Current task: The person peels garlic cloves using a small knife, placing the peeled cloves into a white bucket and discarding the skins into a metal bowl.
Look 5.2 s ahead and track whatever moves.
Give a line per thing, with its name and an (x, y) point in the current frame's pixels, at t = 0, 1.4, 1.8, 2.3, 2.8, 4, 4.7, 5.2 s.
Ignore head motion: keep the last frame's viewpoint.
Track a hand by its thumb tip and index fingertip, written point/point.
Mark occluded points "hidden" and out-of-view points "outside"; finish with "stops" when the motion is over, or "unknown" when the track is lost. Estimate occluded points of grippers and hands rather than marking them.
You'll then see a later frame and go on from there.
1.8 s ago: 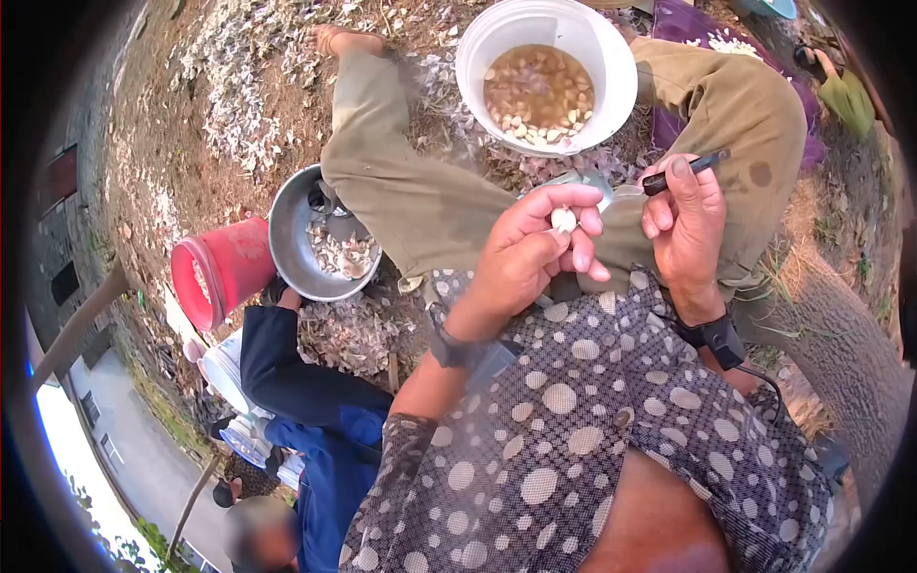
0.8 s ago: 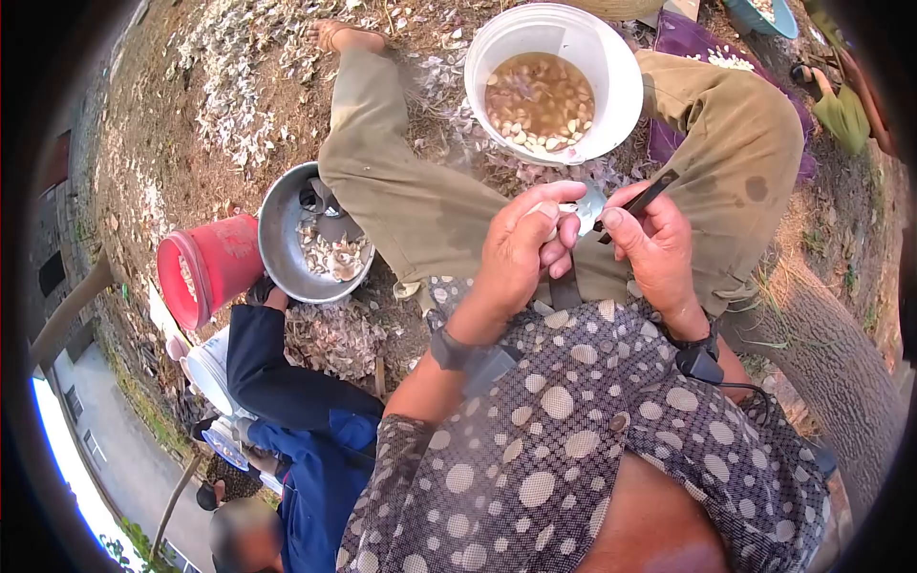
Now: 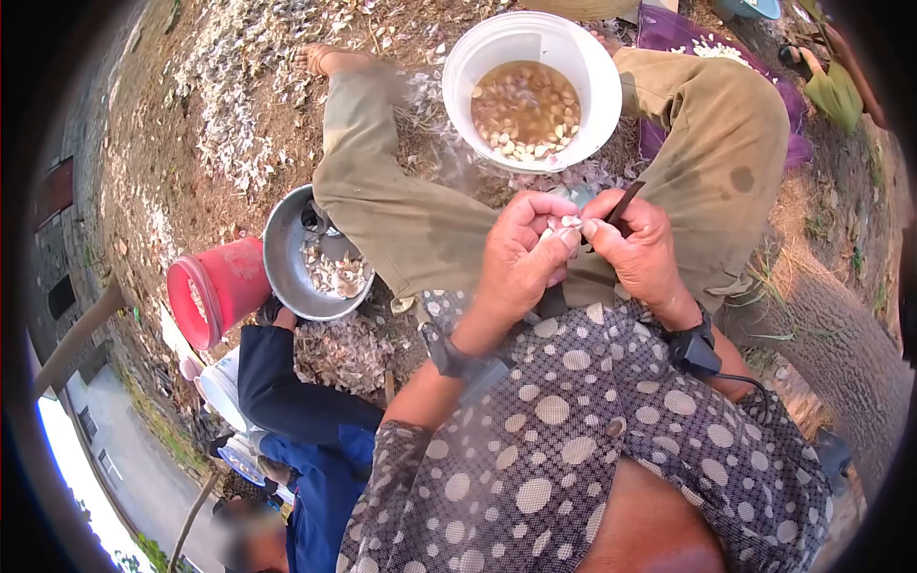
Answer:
small black tweezer-like peeling knife: (620, 206) (615, 196) (642, 192) (628, 210) (624, 213) (603, 203) (658, 190) (718, 213)
small handful of garlic cloves: (563, 225) (547, 230) (538, 219) (546, 228) (545, 235) (540, 238) (535, 216) (695, 86)
left hand: (572, 231)/(568, 211) (564, 234)/(556, 214) (544, 219)/(545, 204) (560, 230)/(554, 212) (558, 235)/(554, 221) (556, 237)/(563, 222) (506, 200)/(549, 179) (686, 60)/(684, 53)
right hand: (587, 224)/(582, 222) (606, 189)/(591, 198) (638, 185)/(620, 185) (611, 211)/(601, 197) (617, 211)/(599, 206) (592, 197)/(586, 208) (645, 182)/(638, 188) (707, 213)/(700, 217)

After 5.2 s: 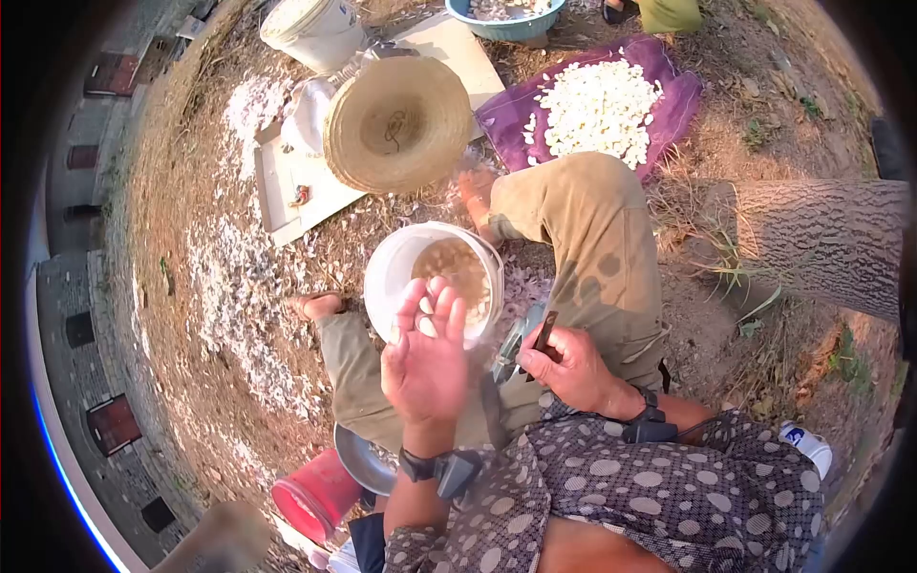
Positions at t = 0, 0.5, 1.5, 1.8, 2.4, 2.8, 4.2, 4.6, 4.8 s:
small black tweezer-like peeling knife: (542, 341) (568, 319) (507, 294) (505, 301) (498, 301) (501, 313) (438, 398) stops
small handful of garlic cloves: hidden hidden (480, 293) (476, 299) (481, 298) hidden (425, 410) (432, 408) (430, 402)
left hand: (393, 334)/(420, 282) (421, 191)/(441, 165) (481, 299)/(489, 289) (469, 308)/(486, 292) (481, 301)/(486, 284) (441, 288)/(443, 287) (430, 418)/(424, 393) (434, 410)/(439, 399) (431, 401)/(437, 397)
right hand: (524, 355)/(529, 355) (553, 325)/(557, 331) (493, 301)/(497, 308) (491, 308)/(496, 315) (485, 311)/(489, 316) (486, 321)/(490, 329) (430, 406)/(431, 395) (439, 396)/(439, 391) (436, 401)/(439, 396)

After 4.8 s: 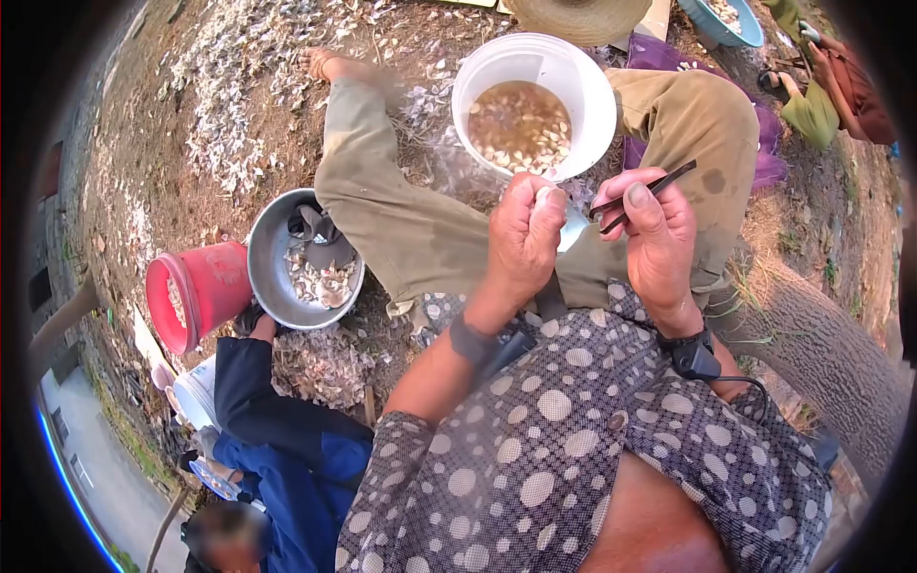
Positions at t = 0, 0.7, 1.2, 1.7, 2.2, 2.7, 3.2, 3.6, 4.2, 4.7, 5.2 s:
small black tweezer-like peeling knife: (643, 191) (609, 220) (619, 221) (612, 211) (621, 211) (628, 219) (625, 222) (631, 229) (759, 187) (818, 194) (635, 210)
small handful of garlic cloves: (546, 196) (563, 225) (575, 245) (567, 225) (566, 236) (558, 229) (574, 238) (571, 223) (563, 219) (584, 207) (569, 214)
single garlic clove: hidden (583, 220) (589, 237) (593, 218) (598, 223) (589, 224) (596, 225) (609, 230) (741, 190) hidden hidden
left hand: (554, 195)/(559, 196) (577, 231)/(585, 205) (584, 248)/(582, 188) (585, 233)/(583, 218) (581, 239)/(579, 230) (570, 232)/(570, 226) (584, 239)/(586, 233) (590, 237)/(589, 223) (575, 226)/(571, 220) (589, 221)/(582, 198) (579, 230)/(571, 202)
right hand: (635, 187)/(616, 187) (593, 223)/(592, 223) (599, 234)/(593, 227) (611, 206)/(595, 208) (613, 208)/(602, 204) (601, 223)/(601, 212) (595, 236)/(593, 214) (624, 227)/(611, 220) (765, 179)/(750, 172) (830, 186)/(819, 175) (651, 194)/(614, 196)

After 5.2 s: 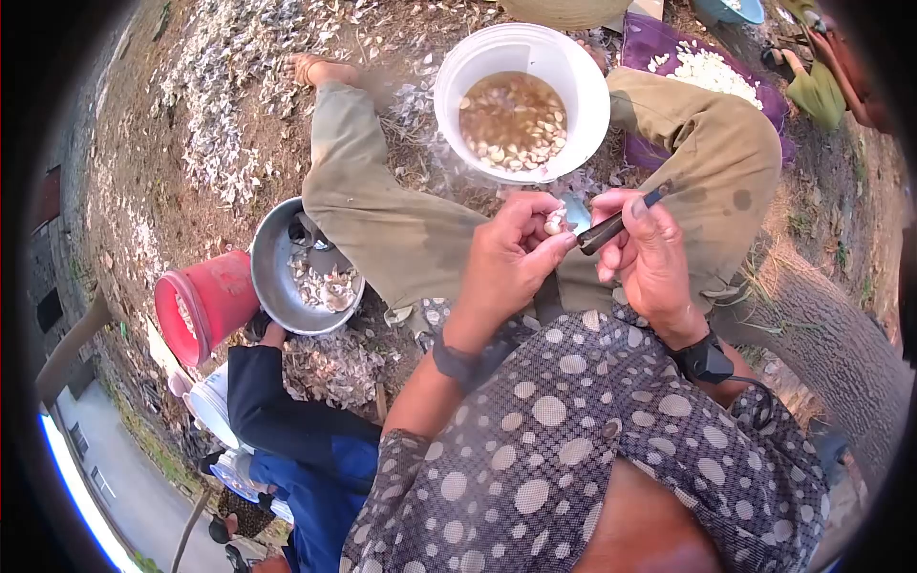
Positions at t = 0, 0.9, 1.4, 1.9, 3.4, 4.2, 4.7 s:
small black tweezer-like peeling knife: (623, 218) (613, 239) (621, 231) (640, 228) (634, 232) (629, 237) (621, 241)
small handful of garlic cloves: (556, 222) (547, 252) (565, 258) (553, 238) (555, 237) (564, 252) (563, 263)
left hand: (566, 238)/(557, 210) (558, 258)/(543, 251) (574, 273)/(565, 249) (559, 251)/(560, 221) (553, 239)/(544, 222) (565, 262)/(558, 244) (559, 273)/(556, 254)
right hand: (640, 201)/(601, 202) (577, 249)/(573, 227) (602, 234)/(592, 233) (615, 231)/(608, 221) (602, 240)/(598, 224) (600, 242)/(596, 234) (590, 248)/(590, 242)

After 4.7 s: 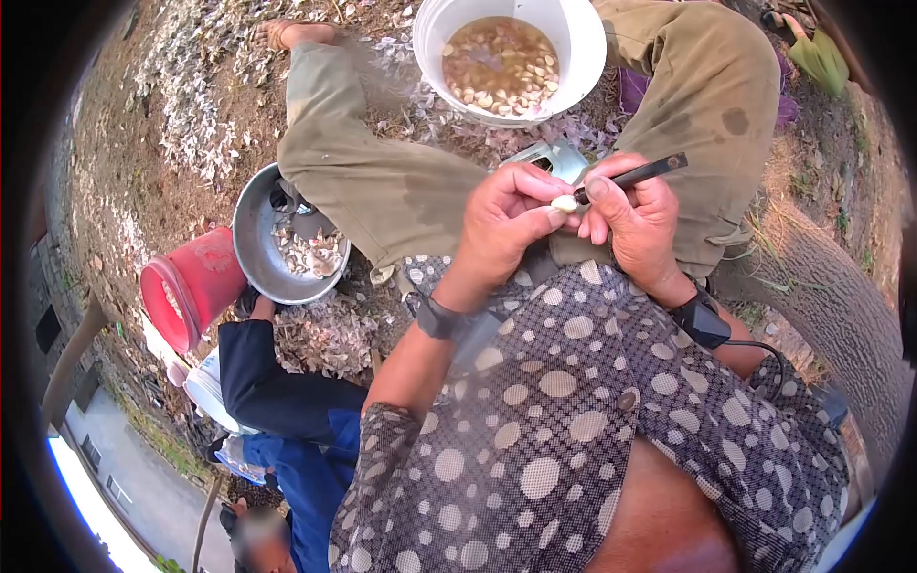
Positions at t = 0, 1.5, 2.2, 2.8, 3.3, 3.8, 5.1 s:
small black tweezer-like peeling knife: (630, 178) (617, 155) (625, 155) (626, 158) (631, 161) (617, 154) (676, 131)
small handful of garlic cloves: (565, 203) (553, 179) (548, 187) (558, 182) (552, 183) (551, 188) (664, 100)
left hand: (560, 215)/(556, 193) (549, 173)/(556, 166) (559, 191)/(552, 171) (570, 187)/(571, 169) (571, 190)/(568, 171) (558, 193)/(557, 178) (664, 97)/(660, 82)
right hand: (596, 184)/(595, 179) (601, 151)/(594, 153) (612, 149)/(604, 153) (618, 153)/(609, 160) (600, 165)/(595, 166) (613, 150)/(601, 160) (664, 138)/(680, 110)

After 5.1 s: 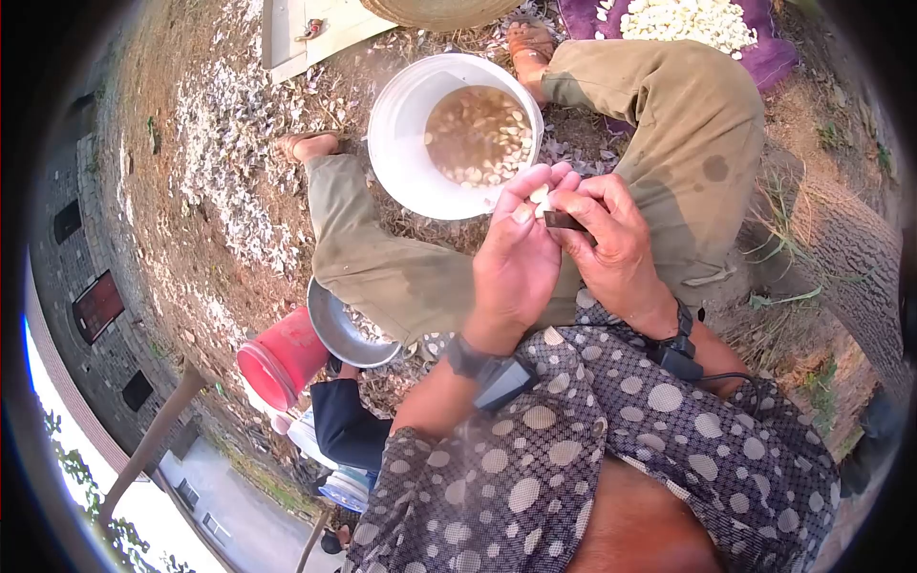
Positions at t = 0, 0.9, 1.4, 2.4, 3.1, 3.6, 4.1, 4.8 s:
small black tweezer-like peeling knife: (569, 219) (564, 196) (580, 179) (637, 187) (588, 191) (581, 179) (583, 172) (527, 255)
small handful of garlic cloves: (540, 199) (500, 189) (528, 188) (561, 53) hidden hidden hidden hidden
left hand: (521, 212)/(546, 168) (501, 193)/(503, 174) (530, 191)/(532, 170) (557, 46)/(570, 43) (426, 126)/(433, 123) (504, 124)/(510, 121) (476, 150)/(474, 152) (468, 274)/(466, 257)
right hand: (565, 226)/(562, 199) (532, 209)/(546, 203) (557, 190)/(555, 191) (625, 184)/(618, 195) (567, 189)/(572, 212) (562, 186)/(561, 193) (574, 174)/(562, 174) (516, 253)/(503, 241)

